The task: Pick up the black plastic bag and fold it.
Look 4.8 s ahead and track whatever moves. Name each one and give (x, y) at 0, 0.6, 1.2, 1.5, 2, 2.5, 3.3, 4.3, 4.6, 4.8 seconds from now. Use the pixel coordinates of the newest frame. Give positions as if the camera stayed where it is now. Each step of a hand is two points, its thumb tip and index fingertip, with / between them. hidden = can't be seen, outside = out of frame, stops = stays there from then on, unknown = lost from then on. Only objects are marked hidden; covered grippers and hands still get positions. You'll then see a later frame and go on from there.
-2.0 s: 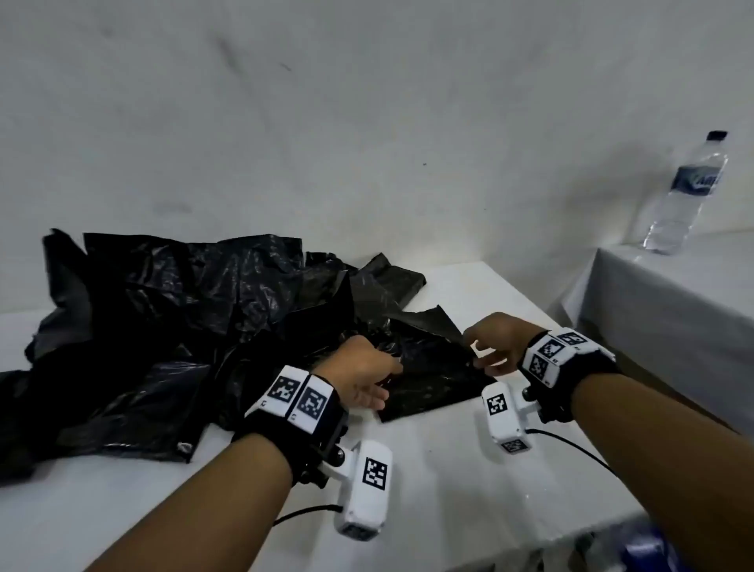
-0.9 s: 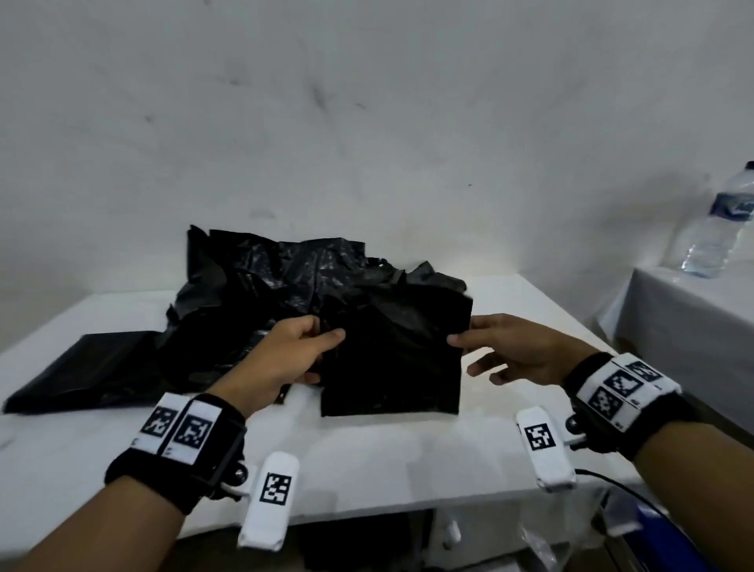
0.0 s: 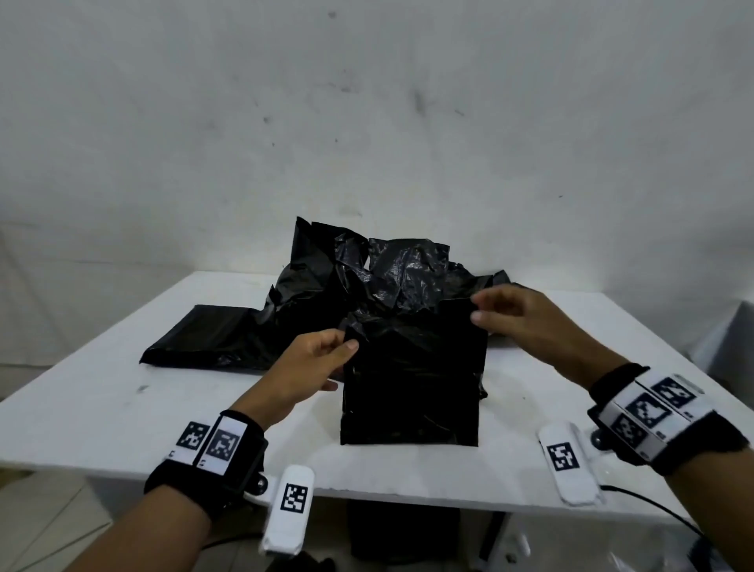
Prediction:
black plastic bag: (412, 375) (386, 380) (387, 384) (390, 386) (400, 379) (396, 372) (400, 378) (407, 400) stops
left hand: (355, 342)/(360, 352) (365, 371)/(365, 350) (357, 416)/(361, 388) (365, 373)/(365, 348) (355, 357)/(360, 349) (348, 359)/(351, 347) (340, 341)/(342, 347) (350, 383)/(349, 366) (357, 392)/(350, 371) (357, 402)/(353, 375)
right hand: (472, 317)/(471, 304) (347, 317)/(343, 316) (353, 312)/(347, 308) (349, 320)/(343, 315) (444, 338)/(449, 292) (461, 379)/(460, 364) (464, 351)/(470, 359) (468, 388)/(469, 368) (466, 404)/(468, 366) (468, 405)/(468, 367)

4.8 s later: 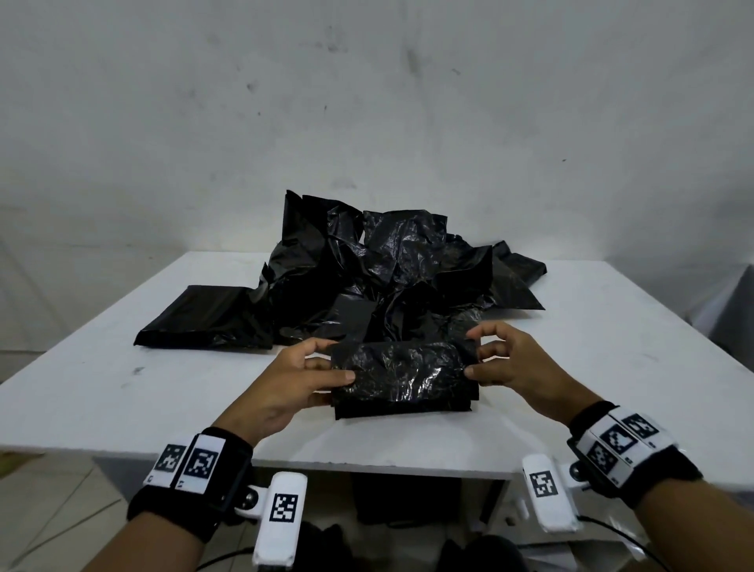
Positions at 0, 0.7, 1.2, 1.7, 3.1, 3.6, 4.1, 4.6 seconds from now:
black plastic bag: (404, 379) (404, 381) (409, 381) (410, 383) (375, 332) (365, 318) (365, 334) (374, 339)
left hand: (352, 378)/(349, 351) (348, 397)/(340, 356) (345, 396)/(341, 357) (352, 402)/(343, 352) (368, 335)/(369, 296) (359, 318)/(356, 275) (362, 310)/(362, 263) (371, 317)/(370, 261)
right hand: (466, 377)/(466, 340) (466, 377)/(461, 346) (470, 371)/(466, 349) (471, 364)/(478, 336) (407, 324)/(427, 295) (381, 381)/(394, 331) (379, 402)/(374, 354) (392, 368)/(389, 330)

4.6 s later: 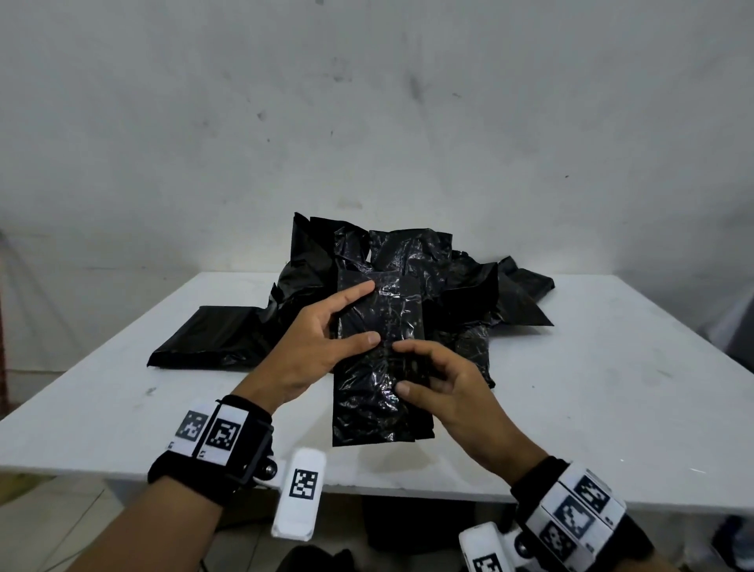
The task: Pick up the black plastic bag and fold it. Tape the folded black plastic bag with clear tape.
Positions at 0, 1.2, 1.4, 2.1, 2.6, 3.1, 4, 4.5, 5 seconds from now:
black plastic bag: (381, 360) (424, 388) (447, 389) (537, 417) (551, 451) (546, 456) (539, 457) (510, 411) (436, 376)
strip of clear tape: hidden hidden hidden (671, 544) (671, 544) (672, 549) outside (613, 393) (469, 363)
left hand: (378, 337)/(375, 282) (416, 421)/(428, 351) (436, 423)/(448, 353) (528, 450)/(539, 375) (542, 486)/(551, 405) (538, 492)/(547, 411) (532, 493)/(543, 409) (511, 448)/(507, 361) (437, 411)/(433, 328)
right hand: (399, 388)/(395, 350) (477, 303)/(471, 284) (503, 298)/(504, 280) (698, 421)/(707, 412) (659, 550)/(654, 535) (671, 564)/(685, 563) (745, 560)/(690, 500) (629, 462)/(625, 349) (476, 419)/(480, 322)

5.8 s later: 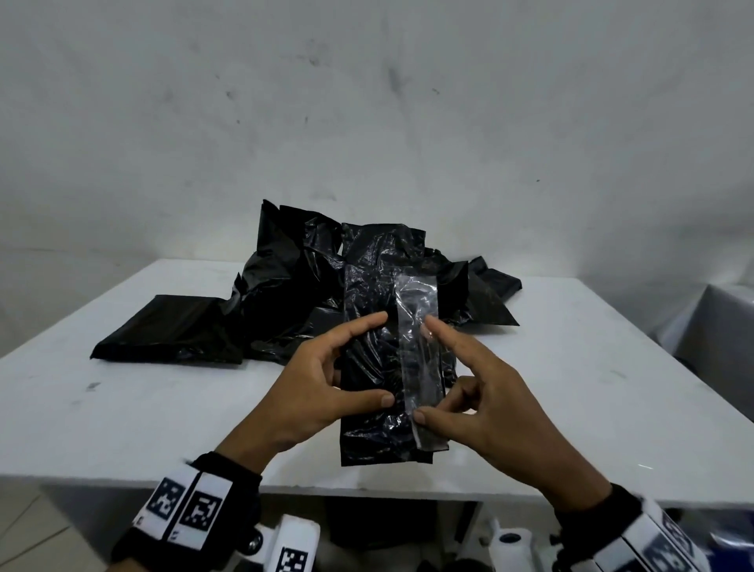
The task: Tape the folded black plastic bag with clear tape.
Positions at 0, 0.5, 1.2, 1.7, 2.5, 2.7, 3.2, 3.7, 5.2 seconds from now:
black plastic bag: (386, 366) (391, 362) (390, 357) (400, 379) (403, 386) (398, 365) (375, 431) (369, 430) (367, 433)
strip of clear tape: (419, 360) (417, 357) (414, 343) (429, 385) (426, 401) (415, 379) (375, 445) (369, 443) (364, 446)
left hand: (388, 403)/(385, 318) (387, 397)/(384, 313) (416, 435)/(387, 299) (407, 463)/(405, 317) (399, 473)/(402, 322) (358, 414)/(348, 302) (328, 412)/(338, 373) (374, 480)/(363, 423) (336, 492)/(320, 428)
right hand: (416, 418)/(425, 317) (406, 430)/(422, 322) (412, 421)/(419, 334) (424, 372)/(434, 317) (441, 319)/(424, 316) (462, 320)/(453, 321) (421, 443)/(429, 436) (370, 463)/(382, 406) (380, 470)/(404, 420)

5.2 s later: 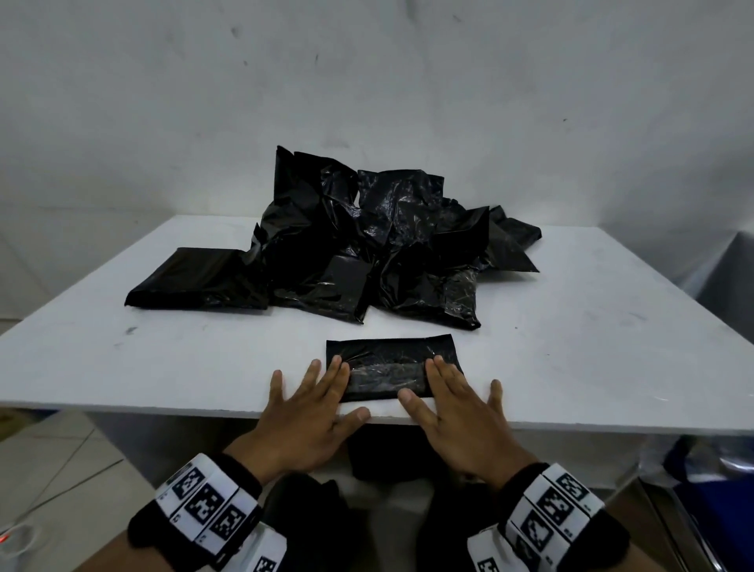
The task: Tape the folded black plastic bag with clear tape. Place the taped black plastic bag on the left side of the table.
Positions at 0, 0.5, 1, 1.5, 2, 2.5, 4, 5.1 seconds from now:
black plastic bag: (392, 367) (394, 366) (394, 366) (395, 369) (306, 374) (180, 368) (102, 362) (74, 360)
strip of clear tape: (390, 379) (396, 377) (397, 377) (389, 380) (305, 387) (172, 380) hidden (63, 366)
black plastic bag: (200, 280) (200, 280) (200, 280) (200, 280) (200, 280) (200, 280) (200, 280) (217, 245)
left hand: (367, 415)/(346, 365) (395, 414)/(392, 369) (378, 409)/(372, 365) (362, 387)/(366, 362) (289, 379)/(291, 364) (156, 379)/(133, 354) (132, 330)/(108, 309) (223, 222)/(213, 226)
right hand: (406, 397)/(426, 358) (395, 414)/(408, 364) (405, 406)/(427, 361) (412, 380)/(403, 352) (347, 399)/(335, 373) (195, 387)/(196, 362) (195, 331)/(195, 328) (212, 292)/(231, 280)

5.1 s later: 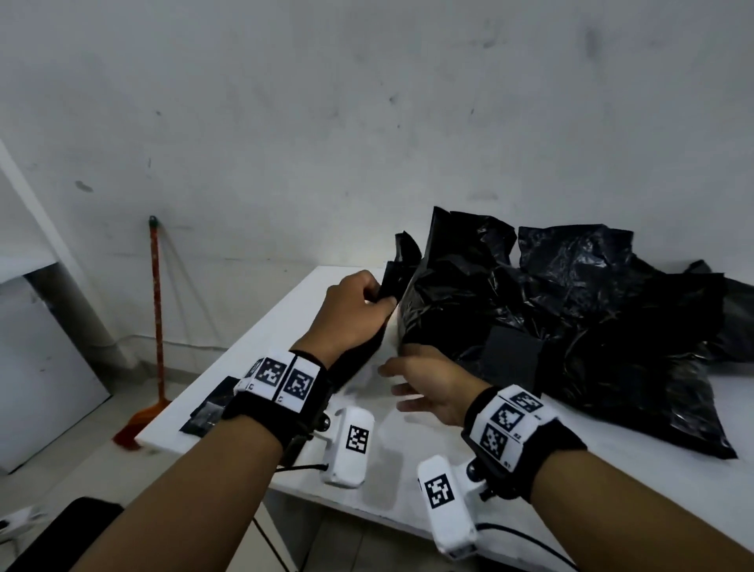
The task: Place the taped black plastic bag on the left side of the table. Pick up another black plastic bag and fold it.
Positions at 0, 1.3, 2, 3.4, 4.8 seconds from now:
black plastic bag: (379, 316) (651, 435) (647, 422) stops
left hand: (393, 296)/(383, 301) (584, 409)/(584, 384) (575, 404)/(563, 377) (545, 382)/(541, 382) (526, 339)/(542, 373)
right hand: (377, 370)/(388, 352) outside/(723, 433) outside/(719, 404) (753, 419)/outside outside

